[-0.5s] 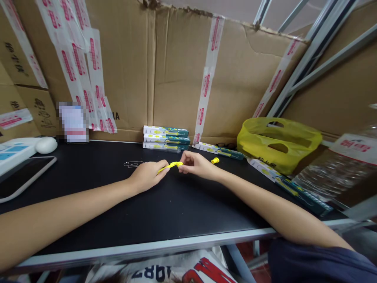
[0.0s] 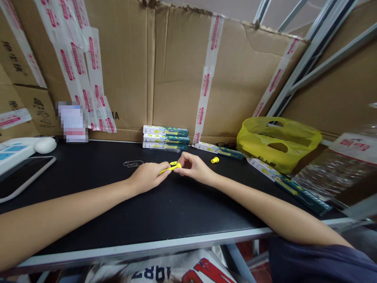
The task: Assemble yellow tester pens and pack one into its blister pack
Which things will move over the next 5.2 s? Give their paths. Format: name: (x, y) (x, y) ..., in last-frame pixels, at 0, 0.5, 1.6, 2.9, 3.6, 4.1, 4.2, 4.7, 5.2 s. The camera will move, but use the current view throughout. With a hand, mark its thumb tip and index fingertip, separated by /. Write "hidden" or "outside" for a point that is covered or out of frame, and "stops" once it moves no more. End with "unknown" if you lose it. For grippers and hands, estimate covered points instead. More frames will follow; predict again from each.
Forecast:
yellow pen tube: (167, 170) (169, 171) (171, 179) (184, 196) (184, 194) (179, 180) (176, 171) stops
metal wire hook: (130, 164) (130, 164) (130, 164) (126, 166) (139, 164) (157, 153) (172, 158) hidden hidden
metal wire loop: (136, 164) (136, 164) (136, 164) hidden (149, 166) stops
left hand: (169, 172)/(167, 173) (170, 174)/(169, 173) (164, 182)/(169, 183) (175, 192)/(183, 191) (174, 191)/(182, 190) (175, 181)/(178, 179) (172, 174)/(176, 173) (172, 173)/(176, 174) (173, 173)/(174, 177)
right hand: (174, 173)/(184, 168) (173, 176)/(176, 169) (187, 141)/(189, 145) (136, 168)/(132, 166) (143, 164)/(141, 164) (155, 150)/(156, 149) (167, 153)/(170, 150) (175, 165)/(181, 163) (172, 172)/(176, 170)

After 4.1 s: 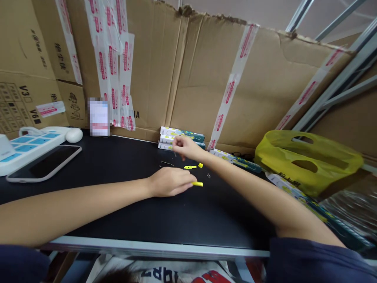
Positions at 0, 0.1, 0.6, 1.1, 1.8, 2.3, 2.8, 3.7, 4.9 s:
yellow pen tube: (196, 184) (193, 175) (193, 176) (193, 175) (183, 171) (181, 168) (183, 171) (184, 174) (185, 174)
metal wire hook: (176, 154) (191, 161) hidden hidden hidden hidden hidden hidden hidden
left hand: (191, 185)/(194, 183) (190, 177)/(193, 177) (190, 177)/(193, 178) (190, 177)/(190, 181) (189, 174)/(187, 175) (188, 171)/(183, 174) (188, 177)/(186, 179) (185, 180)/(183, 181) (185, 180)/(184, 181)
right hand: (173, 151)/(174, 150) (185, 155)/(188, 153) (193, 168)/(199, 168) (190, 175)/(193, 174) (189, 175)/(193, 173) (187, 177)/(193, 176) (185, 185)/(190, 181) stops

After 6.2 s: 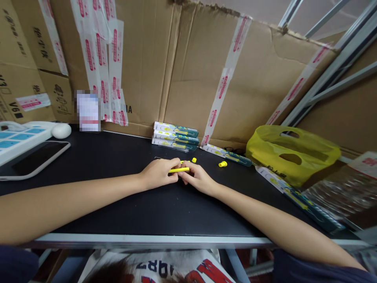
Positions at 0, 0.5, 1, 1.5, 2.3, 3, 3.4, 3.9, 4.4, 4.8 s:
yellow pen tube: (178, 170) (179, 172) (173, 163) (173, 171) (172, 171) (175, 170) (176, 172) (176, 175) (176, 174) (176, 172)
left hand: (176, 175)/(177, 173) (176, 176)/(178, 176) (177, 164)/(176, 166) (177, 173)/(171, 175) (178, 176)/(173, 179) (176, 170)/(173, 176) (176, 173)/(174, 180) (175, 174)/(174, 183) (176, 175)/(174, 183) (178, 175)/(171, 182)
right hand: (178, 175)/(183, 177) (179, 176)/(184, 176) (181, 170)/(186, 173) (181, 167)/(188, 171) (179, 176)/(185, 174) (180, 171)/(185, 174) (178, 174)/(186, 175) stops

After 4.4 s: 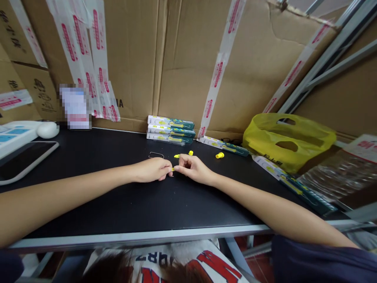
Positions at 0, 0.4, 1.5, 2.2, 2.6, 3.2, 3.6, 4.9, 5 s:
yellow pen tube: (172, 169) (172, 166) (170, 168) (173, 167) (174, 163) (162, 174) (173, 152) (167, 143) (168, 146)
yellow plastic ring: hidden hidden hidden hidden hidden hidden (171, 148) (169, 161) (169, 163)
left hand: (172, 170)/(170, 178) (174, 170)/(167, 177) (169, 171)/(166, 173) (171, 171)/(169, 172) (175, 167)/(180, 162) (180, 166)/(184, 156) (171, 131)/(185, 148) (171, 129)/(174, 126) (172, 133)/(174, 126)
right hand: (174, 171)/(185, 170) (176, 169)/(181, 170) (175, 170)/(179, 172) (176, 168)/(181, 171) (178, 165)/(181, 169) (180, 167)/(177, 166) (176, 167)/(181, 166) (171, 173)/(173, 176) (170, 176)/(173, 179)

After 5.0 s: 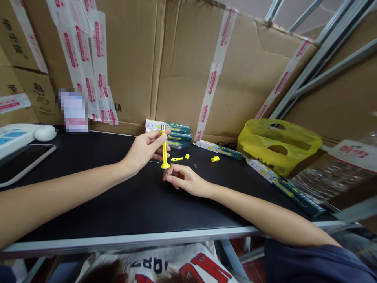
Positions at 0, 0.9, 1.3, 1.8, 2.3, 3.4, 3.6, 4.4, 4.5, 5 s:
yellow pen tube: (164, 149) (157, 156) (161, 163) (166, 162) (165, 163) hidden hidden hidden hidden (165, 166)
yellow plastic ring: (166, 166) (149, 172) hidden hidden hidden hidden hidden hidden hidden hidden
metal wire hook: (166, 175) (152, 182) (155, 186) (156, 185) hidden hidden hidden hidden hidden hidden
flat yellow plastic piece: (177, 159) (177, 159) (177, 159) (182, 155) (180, 160) (181, 163) (183, 160) (178, 167) stops
left hand: (169, 137)/(171, 131) (166, 147)/(171, 145) (174, 154)/(175, 159) (176, 162)/(171, 162) (175, 164)/(168, 164) (172, 159)/(172, 170) (173, 161)/(173, 171) (176, 164)/(167, 173) stops
right hand: (166, 179)/(170, 181) (187, 152)/(186, 154) (180, 162)/(177, 158) (181, 157)/(184, 157) (179, 163)/(177, 159) (179, 166)/(177, 163) (183, 159)/(180, 163) (176, 160)/(177, 166) stops

